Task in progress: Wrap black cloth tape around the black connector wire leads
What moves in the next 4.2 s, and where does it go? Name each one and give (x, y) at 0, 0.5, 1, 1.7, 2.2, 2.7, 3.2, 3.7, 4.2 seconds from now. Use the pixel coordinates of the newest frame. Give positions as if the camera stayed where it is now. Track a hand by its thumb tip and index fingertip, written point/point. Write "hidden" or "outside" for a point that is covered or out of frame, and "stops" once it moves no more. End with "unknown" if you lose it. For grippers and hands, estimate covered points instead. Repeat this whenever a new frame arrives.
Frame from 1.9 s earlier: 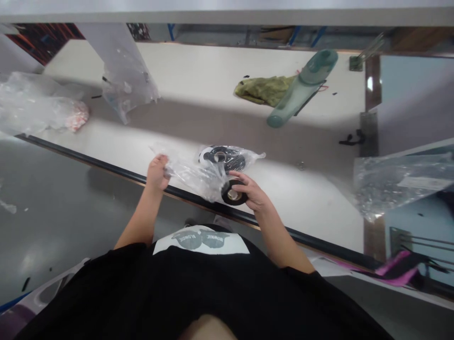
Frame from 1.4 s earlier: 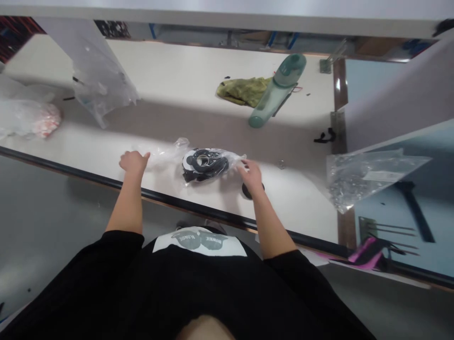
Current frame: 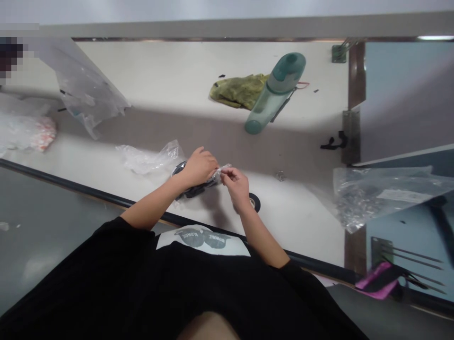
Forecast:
left hand: (215, 169)/(217, 171) (214, 168)/(218, 171) (214, 166)/(215, 167) (209, 160)/(207, 161) (211, 168)/(212, 168) (212, 169)/(212, 169) (210, 160)/(211, 164) (212, 159)/(218, 161) (214, 152)/(215, 150)
right hand: (221, 173)/(220, 172) (223, 171)/(222, 171) (224, 169)/(227, 172) (224, 177)/(230, 176) (217, 172)/(221, 170) (220, 173)/(225, 173) (219, 176)/(222, 175) (230, 174)/(233, 174) (238, 179)/(246, 177)

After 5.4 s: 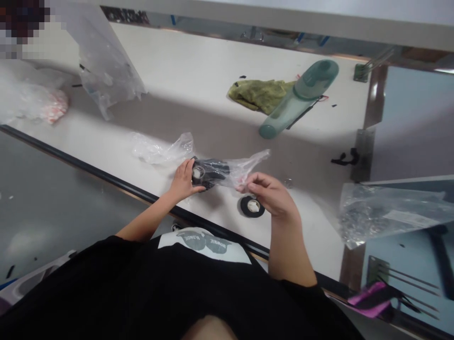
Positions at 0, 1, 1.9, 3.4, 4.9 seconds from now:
large black cloth tape roll: (252, 206) (252, 206) (178, 218) outside outside
clear bag of black tape rolls: (219, 173) (217, 172) (193, 183) hidden hidden
left hand: (204, 185)/(195, 158) (195, 171)/(189, 154) (130, 252)/(127, 239) outside outside
right hand: (245, 179)/(247, 181) (232, 160)/(232, 166) (189, 215)/(192, 207) outside outside

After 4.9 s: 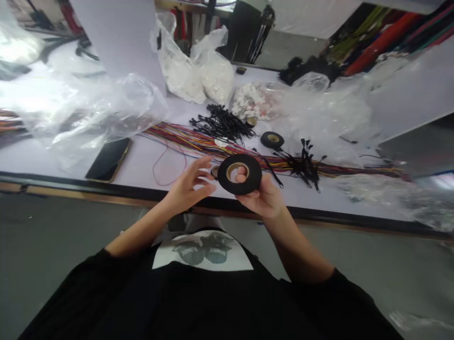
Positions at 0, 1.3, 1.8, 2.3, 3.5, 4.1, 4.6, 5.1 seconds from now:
large black cloth tape roll: (239, 175) (217, 215) (214, 214) (209, 209) (217, 220) (217, 220) (232, 201) (248, 196)
left hand: (215, 188)/(213, 162) (211, 193)/(218, 210) (206, 205)/(202, 200) (204, 207)/(200, 203) (208, 210)/(204, 204) (203, 211)/(200, 214) (212, 205)/(218, 194) (227, 202)/(220, 207)
right hand: (260, 173)/(235, 173) (217, 223)/(214, 207) (213, 218)/(210, 205) (213, 212)/(205, 199) (225, 212)/(219, 207) (222, 214)/(217, 204) (223, 201)/(218, 199) (232, 199)/(230, 200)

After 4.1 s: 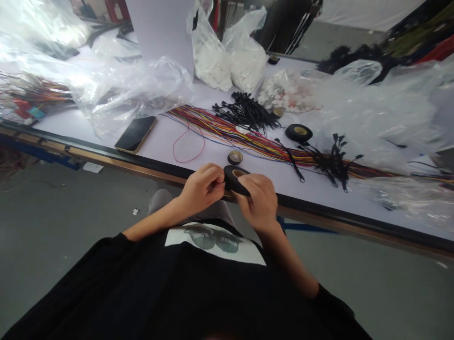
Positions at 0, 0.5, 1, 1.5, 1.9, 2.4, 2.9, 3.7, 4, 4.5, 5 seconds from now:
large black cloth tape roll: (238, 180) (249, 176) (263, 174) (304, 148) (285, 136) (290, 136) (276, 137) (264, 164) (259, 173) (251, 171) (250, 157)
black connector wire lead: hidden hidden hidden hidden hidden hidden (236, 73) (258, 136) (262, 155) (257, 158) (252, 158)
left hand: (220, 184)/(217, 185) (228, 184)/(235, 175) (244, 184)/(236, 187) (247, 205)/(227, 202) (226, 132)/(221, 135) (241, 98)/(239, 101) (237, 64)/(242, 57) (252, 150)/(249, 149) (243, 169)/(246, 164) (234, 173)/(239, 171) (247, 168)/(235, 165)
right hand: (238, 191)/(234, 178) (239, 183)/(234, 182) (249, 182)/(246, 184) (290, 154)/(283, 152) (276, 137)/(269, 137) (281, 140)/(274, 138) (273, 138)/(266, 136) (268, 162)/(269, 143) (255, 177)/(263, 165) (243, 171)/(250, 161) (243, 172)/(239, 157)

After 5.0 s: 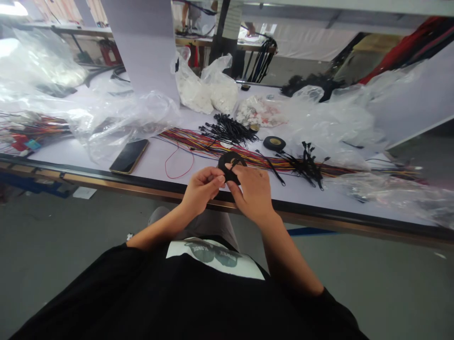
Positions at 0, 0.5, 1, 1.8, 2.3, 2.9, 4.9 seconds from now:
large black cloth tape roll: (231, 166) (212, 168) (230, 187) (223, 170) (232, 190) (223, 166) (234, 182)
black connector wire lead: (233, 167) (236, 178) (232, 175) (237, 179) (242, 176) (241, 177) (247, 171)
left hand: (228, 176)/(220, 175) (234, 180)/(230, 181) (226, 180)/(224, 181) (221, 152)/(230, 175) (236, 190)/(230, 180) (231, 167)/(228, 168) (238, 192)/(229, 180)
right hand: (227, 180)/(223, 168) (233, 182)/(229, 180) (231, 174)/(230, 179) (230, 176)/(233, 179) (234, 176)/(238, 178) (234, 173)/(234, 178) (234, 172)/(240, 177)

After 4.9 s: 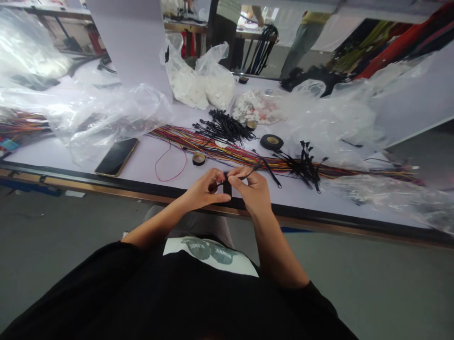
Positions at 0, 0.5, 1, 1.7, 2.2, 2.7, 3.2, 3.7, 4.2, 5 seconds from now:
large black cloth tape roll: (226, 187) (219, 167) (205, 176) (219, 172) (219, 168) (215, 170) (228, 186) (221, 167) (233, 204) (224, 171)
black connector wire lead: (240, 176) (242, 175) (243, 176) (245, 175) (251, 176) (253, 177) (251, 181) (258, 182) (253, 175) (255, 173)
left hand: (230, 199)/(221, 184) (223, 174)/(216, 174) (220, 201)/(220, 179) (222, 177)/(224, 181) (223, 175)/(216, 174) (227, 187)/(223, 167) (230, 185)/(223, 182) (224, 168)/(225, 175) (228, 215)/(230, 185) (227, 181)/(229, 183)
right hand: (227, 176)/(233, 181) (226, 176)/(230, 178) (234, 170)/(241, 180) (231, 169)/(236, 180) (231, 172)/(235, 175) (232, 173)/(239, 184) (231, 174)/(240, 187) (230, 175)/(233, 182) (234, 171)/(240, 183) (229, 174)/(233, 179)

